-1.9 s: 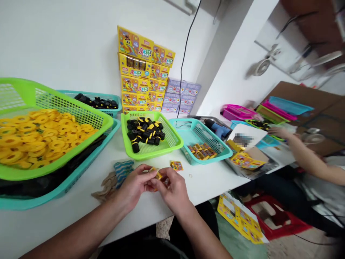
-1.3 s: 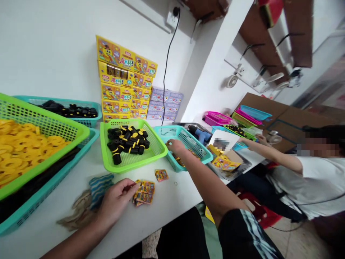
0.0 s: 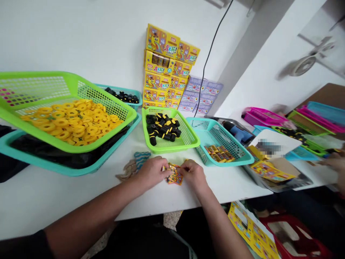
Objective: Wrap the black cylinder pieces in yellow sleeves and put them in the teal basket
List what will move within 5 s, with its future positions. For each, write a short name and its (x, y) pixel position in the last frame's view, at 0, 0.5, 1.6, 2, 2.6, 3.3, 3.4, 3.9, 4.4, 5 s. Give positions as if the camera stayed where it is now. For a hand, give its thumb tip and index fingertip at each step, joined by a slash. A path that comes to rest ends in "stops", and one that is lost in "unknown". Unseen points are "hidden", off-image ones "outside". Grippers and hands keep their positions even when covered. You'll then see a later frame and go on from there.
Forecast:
yellow printed sleeve: (173, 170) (173, 171) (170, 156) (166, 150) (174, 162) (176, 170) (175, 170) (179, 173) (174, 173) (170, 172)
black cylinder with yellow cap: hidden hidden hidden hidden (183, 147) (184, 166) (183, 165) (183, 164) (178, 169) (175, 170)
left hand: (171, 171)/(167, 171) (151, 171)/(149, 162) (173, 155)/(170, 163) (167, 149)/(161, 158) (177, 165)/(170, 169) (182, 174)/(178, 176) (182, 173)/(178, 175) (181, 169)/(178, 171) (178, 165)/(174, 169) (177, 162)/(174, 169)
right hand: (179, 168)/(180, 171) (181, 168)/(177, 170) (173, 156)/(175, 161) (150, 140)/(155, 139) (185, 143)/(183, 141) (182, 163)/(191, 161) (182, 162)/(192, 161) (182, 162)/(191, 162) (179, 165)/(186, 168) (176, 172)/(180, 168)

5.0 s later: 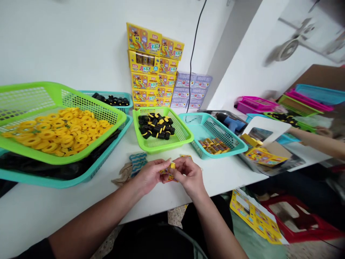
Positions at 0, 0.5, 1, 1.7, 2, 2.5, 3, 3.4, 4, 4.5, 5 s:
yellow printed sleeve: (166, 170) (171, 166) (166, 162) (166, 159) (166, 158) (167, 160) (169, 162) (204, 126) hidden hidden hidden
black cylinder with yellow cap: (170, 168) (176, 167) (167, 166) (166, 163) (167, 162) (168, 164) (170, 164) (204, 126) hidden hidden hidden
left hand: (172, 160)/(170, 167) (171, 158)/(171, 166) (164, 156)/(166, 156) (165, 156)/(169, 160) (163, 153)/(169, 157) (169, 157)/(171, 160) (169, 160)/(168, 161) (171, 160)/(169, 166) (170, 172)/(168, 168) (171, 174)/(168, 169) (173, 170)/(168, 168)
right hand: (171, 170)/(175, 165) (170, 170)/(173, 163) (167, 170)/(165, 161) (170, 168)/(165, 163) (169, 167)/(169, 158) (171, 167)/(168, 161) (167, 170)/(170, 163) (201, 128)/(204, 124) (183, 153)/(186, 156) (176, 165)/(178, 167) (181, 162)/(178, 165)

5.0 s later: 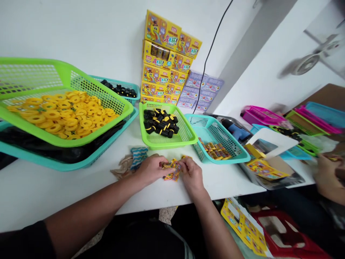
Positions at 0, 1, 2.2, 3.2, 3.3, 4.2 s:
left hand: (172, 169)/(168, 166) (168, 156)/(163, 165) (174, 169)/(170, 169) (174, 162)/(171, 165) (175, 163)/(171, 166) (173, 157)/(176, 166)
right hand: (181, 162)/(178, 164) (175, 128)/(176, 132) (179, 165)/(179, 166) (177, 160)/(173, 162) (177, 161)/(174, 164) (173, 169)/(177, 161)

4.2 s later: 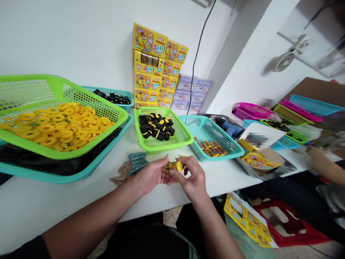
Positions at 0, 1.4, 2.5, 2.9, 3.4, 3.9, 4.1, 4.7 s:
yellow printed sleeve: (171, 167) (167, 161) (203, 131) hidden hidden hidden hidden hidden
black cylinder with yellow cap: (177, 166) (167, 165) (203, 131) hidden hidden hidden hidden hidden
yellow printed sleeve: hidden hidden hidden (168, 169) (171, 169) (168, 163) (169, 161) (163, 167)
left hand: (171, 158)/(175, 167) (167, 157)/(171, 159) (169, 161)/(167, 165) (169, 168)/(165, 169) (167, 174)/(166, 171) (168, 159)/(166, 167) (167, 159)/(165, 166) (165, 170)/(164, 170)
right hand: (172, 170)/(175, 162) (170, 167)/(168, 159) (201, 133)/(201, 129) (194, 133)/(196, 135) (173, 167)/(177, 168) (172, 159)/(174, 160) (165, 135)/(167, 136) (161, 130)/(163, 130)

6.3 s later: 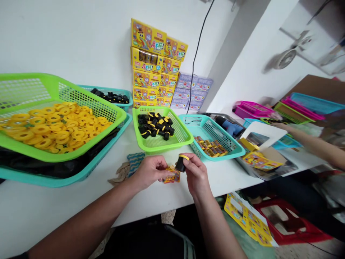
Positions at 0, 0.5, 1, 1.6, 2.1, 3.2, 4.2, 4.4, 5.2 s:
yellow printed sleeve: (171, 171) (171, 170) (171, 173) (172, 175) (171, 172) (170, 177) (166, 167) (165, 164) (164, 161)
black cylinder with yellow cap: (182, 163) (176, 164) (176, 165) (176, 165) (174, 167) (174, 170) (170, 169) (168, 167) (165, 165)
left hand: (173, 173)/(164, 172) (176, 174)/(170, 174) (176, 174)/(172, 174) (172, 166)/(174, 172) (173, 168)/(171, 171) (174, 175)/(174, 175) (167, 158)/(168, 164) (166, 159)/(166, 158) (163, 156)/(167, 157)
right hand: (184, 160)/(182, 156) (177, 162)/(178, 159) (172, 166)/(178, 162) (174, 160)/(179, 164) (175, 162)/(175, 166) (179, 169)/(176, 164) (168, 174)/(168, 163) (168, 171)/(169, 161) (167, 170)/(166, 161)

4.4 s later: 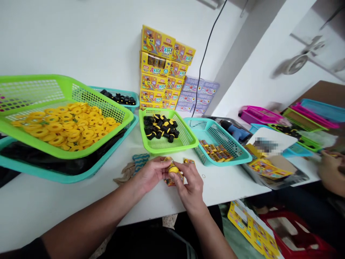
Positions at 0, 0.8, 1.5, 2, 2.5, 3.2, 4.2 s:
left hand: (171, 162)/(172, 161) (168, 159)/(172, 159) (170, 160)/(173, 162) (171, 164)/(173, 166) (173, 163)/(175, 165) (174, 169)/(169, 170) (172, 170)/(168, 167)
right hand: (174, 174)/(175, 164) (172, 172)/(171, 163) (175, 171)/(174, 162) (176, 170)/(172, 165) (170, 170)/(171, 152) (205, 136)/(208, 137) (178, 172)/(176, 174)

